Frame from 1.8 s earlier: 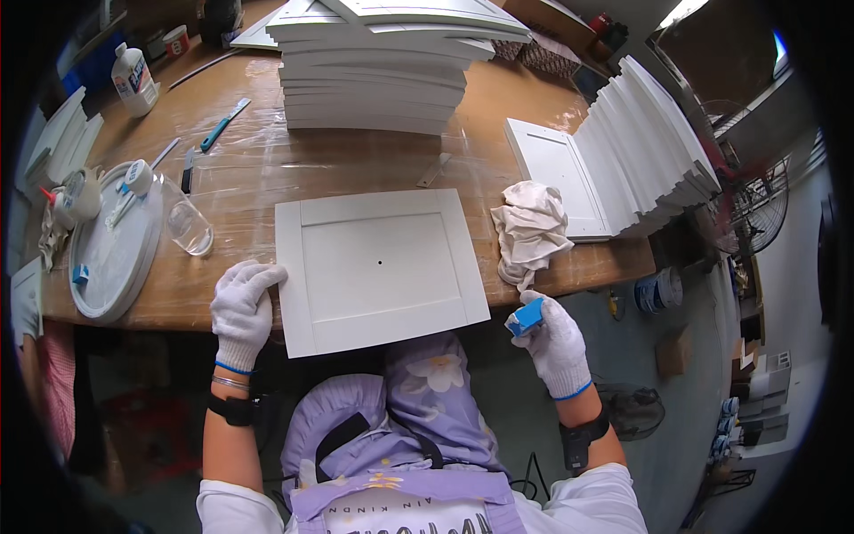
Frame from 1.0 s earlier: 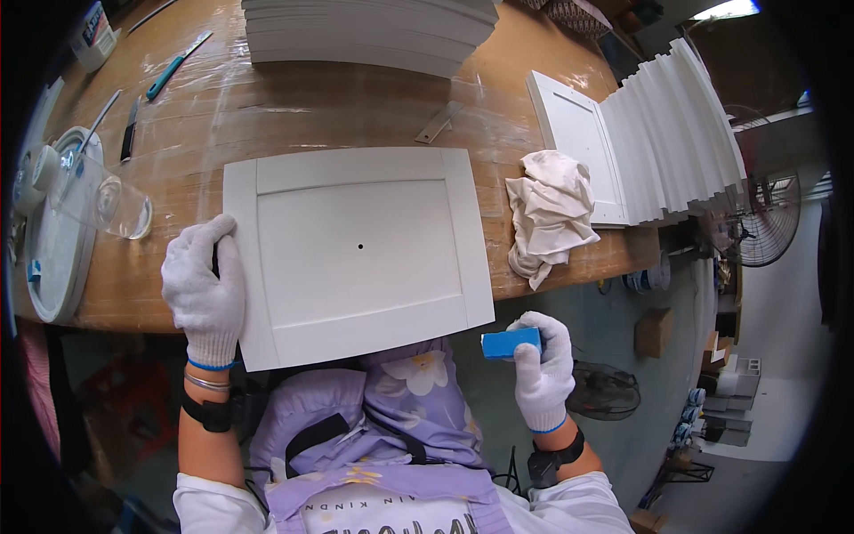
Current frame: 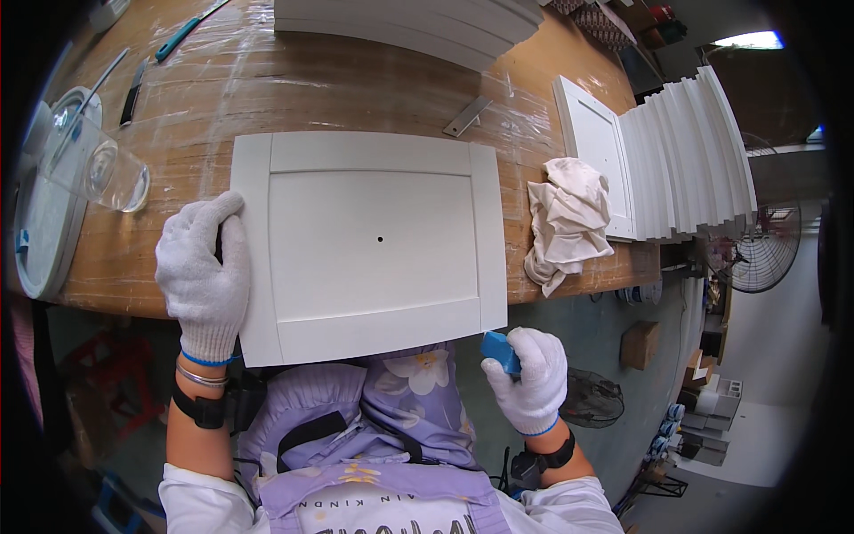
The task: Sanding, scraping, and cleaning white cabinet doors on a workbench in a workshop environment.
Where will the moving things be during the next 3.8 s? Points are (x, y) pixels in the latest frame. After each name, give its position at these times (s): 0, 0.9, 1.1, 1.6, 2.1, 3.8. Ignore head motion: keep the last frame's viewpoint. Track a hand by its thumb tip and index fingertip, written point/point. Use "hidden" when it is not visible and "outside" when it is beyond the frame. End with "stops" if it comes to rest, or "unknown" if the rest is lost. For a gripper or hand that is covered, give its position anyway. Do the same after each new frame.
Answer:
blue block: (499, 351) (512, 337) (512, 341) (506, 344) (530, 310) (513, 297)
right hand: (483, 361)/(510, 334) (528, 336)/(526, 311) (528, 340)/(527, 314) (519, 346)/(521, 318) (547, 303)/(549, 275) (522, 260)/(529, 283)

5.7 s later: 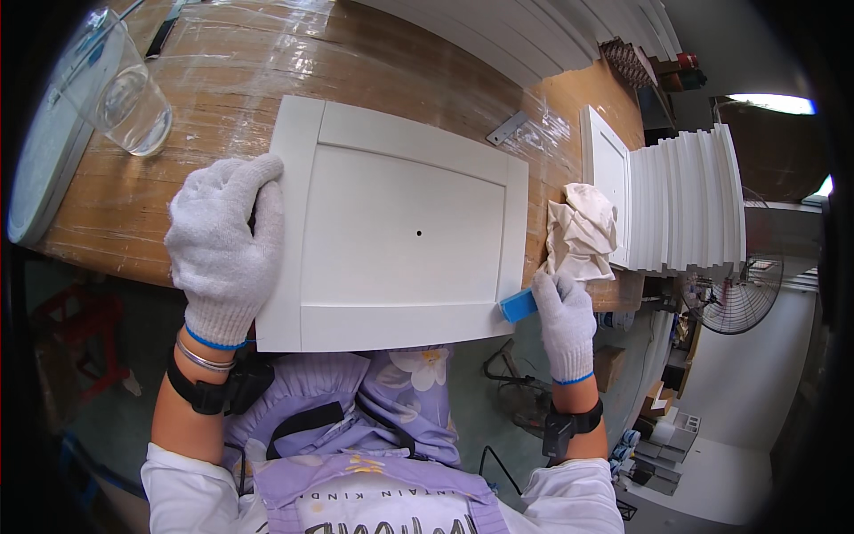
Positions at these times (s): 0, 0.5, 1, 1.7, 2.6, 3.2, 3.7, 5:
white cabinet door: (416, 234) (419, 236) (415, 234) (417, 234) (395, 231) (397, 230) (392, 230) (369, 239)
blue block: (519, 306) (532, 303) (541, 270) (522, 238) (387, 80) (347, 87) (343, 88) (322, 136)
left hand: (265, 183)/(272, 164) (262, 185)/(271, 162) (260, 188)/(270, 169) (271, 188)/(278, 169) (287, 202)/(285, 177) (288, 204)/(286, 177) stops
right hand: (532, 276)/(535, 295) (550, 270)/(541, 296) (568, 244)/(541, 261) (545, 211)/(513, 227) (410, 61)/(406, 34) (361, 86)/(334, 43) (361, 86)/(329, 41) (355, 152)/(308, 110)

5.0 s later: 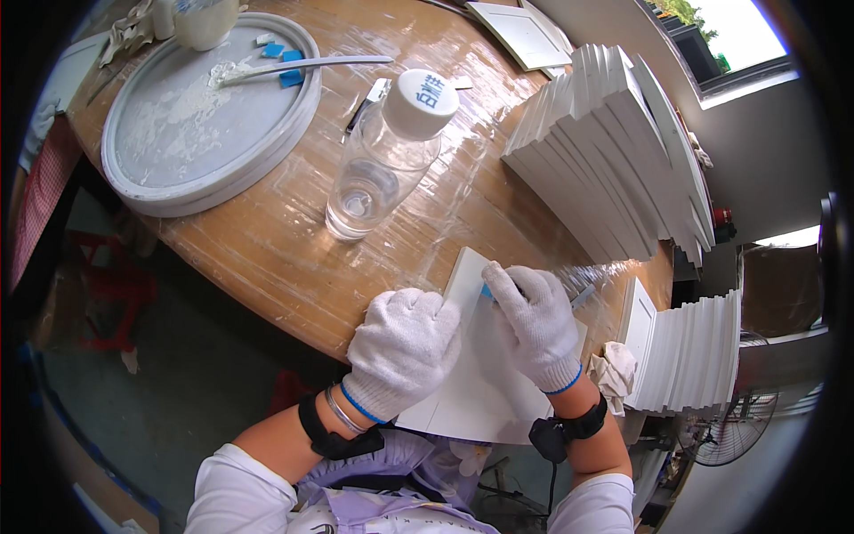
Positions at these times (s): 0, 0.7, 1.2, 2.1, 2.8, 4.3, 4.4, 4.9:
blue block: (488, 290) (488, 295) (489, 291) (522, 300) (509, 296) (424, 427) (421, 434) (199, 170)
left hand: (446, 328)/(452, 309) (447, 330)/(453, 308) (449, 329)/(454, 307) (452, 329)/(455, 308) (451, 329)/(454, 309) (434, 461)/(437, 429) (432, 468)/(432, 436) (202, 199)/(164, 166)
right hand: (503, 306)/(490, 271) (504, 314)/(489, 284) (506, 314)/(490, 285) (542, 300)/(530, 279) (528, 299)/(524, 281) (451, 415)/(402, 419) (443, 424)/(399, 433) (478, 441)/(463, 442)

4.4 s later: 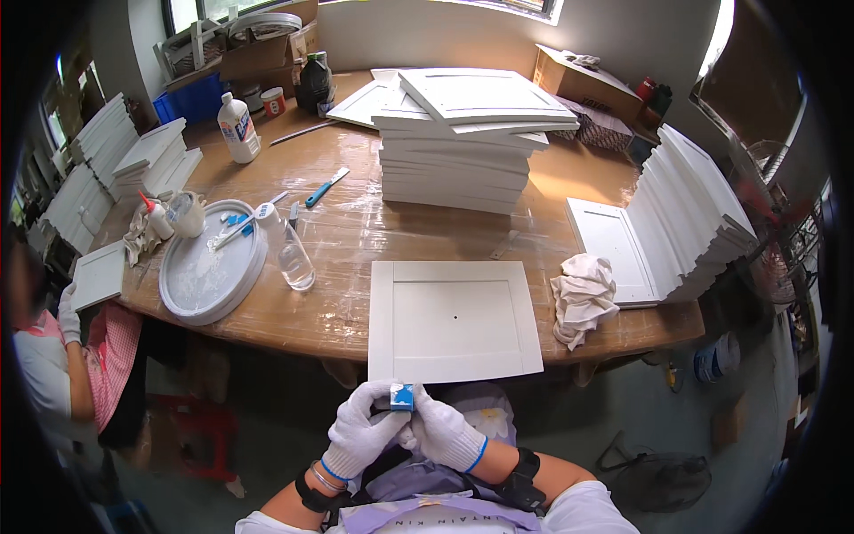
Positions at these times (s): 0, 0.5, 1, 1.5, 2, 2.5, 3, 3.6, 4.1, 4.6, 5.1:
white cabinet door: (455, 319) (455, 319) (455, 319) (457, 317) (467, 365) (445, 352) (444, 353) (451, 353) (459, 353) (455, 350) (466, 336)
blue block: (402, 396) (222, 297) (209, 287) stops
small metal scraper blade: (503, 246) (503, 246) (503, 246) (503, 246) (503, 246) (503, 246) (503, 246) hidden hidden (540, 361) (429, 401)
left hand: (407, 413)/(397, 389) (228, 307)/(203, 298) (225, 304)/(203, 286) (386, 360)/(393, 363) (367, 339)/(363, 312) (356, 382)/(375, 377) (356, 377)/(373, 376) (341, 374)/(384, 381) (389, 400)/(388, 394) (379, 369)/(396, 370) (392, 371)/(418, 363)
right hand: (416, 384)/(387, 402) (497, 406)/(483, 412) (550, 367)/(538, 371) (544, 356)/(529, 359) (542, 349)/(542, 329) (525, 341)/(518, 321) (520, 282)/(518, 272) (514, 250)/(519, 253) (525, 236)/(534, 234) (541, 377)/(539, 363) (449, 419)/(440, 390)

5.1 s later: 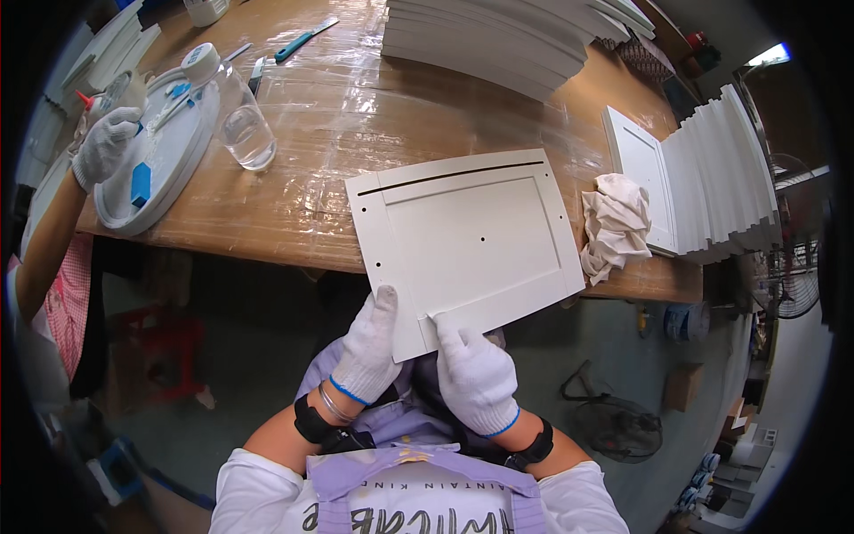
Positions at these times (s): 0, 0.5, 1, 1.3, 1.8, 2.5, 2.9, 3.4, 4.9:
white cabinet door: (479, 242) (480, 241) (464, 242) (451, 229) (546, 189) (589, 194) (595, 206) (595, 204) (412, 241)
small metal scraper blade: (428, 330) (416, 332) (481, 318) (577, 282) hidden hidden hidden hidden (540, 218)
left hand: (382, 285)/(412, 270) (382, 282)/(414, 269) (366, 278)/(388, 268) (333, 269)/(336, 242) (357, 216)/(321, 133) (596, 292)/(513, 161) (605, 290)/(525, 162) (605, 280)/(532, 161) (309, 259)/(304, 249)
right hand: (448, 349)/(442, 312) (435, 359)/(424, 322) (491, 333)/(491, 310) (569, 296)/(575, 273) (537, 307)/(529, 279) (537, 311)/(529, 283) (531, 322)/(520, 292) (534, 317)/(522, 286) (543, 240)/(538, 221)

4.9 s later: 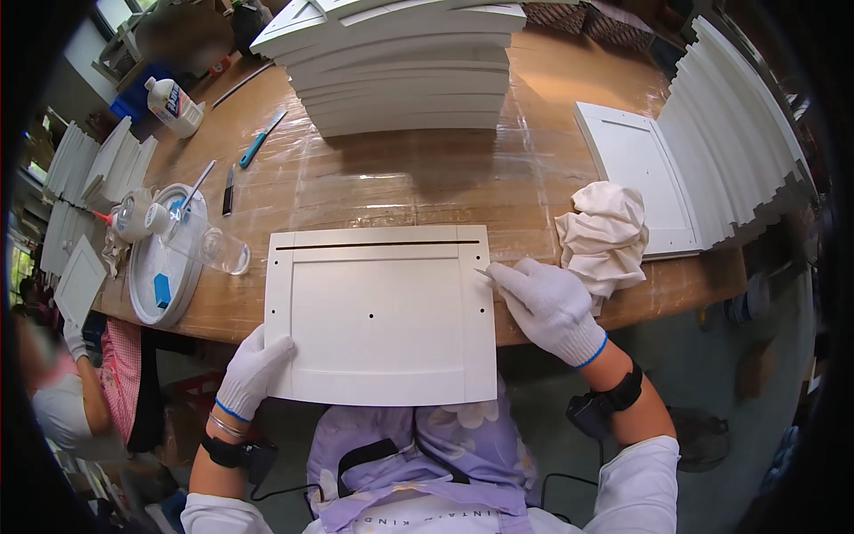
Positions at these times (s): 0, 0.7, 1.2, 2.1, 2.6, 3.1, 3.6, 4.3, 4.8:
small metal scraper blade: (483, 274) (468, 272) (463, 358) (471, 373) (471, 376) (486, 350) (484, 410) (477, 285) (490, 216)
left hand: (287, 342)/(293, 329) (301, 306)/(290, 267) unknown
right hand: (507, 290)/(496, 272) (498, 286)/(475, 264) (504, 363)/(471, 353) (507, 392)/(479, 368) (502, 401)/(484, 380) (516, 368)/(492, 345) (522, 417)/(493, 402) (504, 296)/(488, 286) (509, 227)/(499, 214)

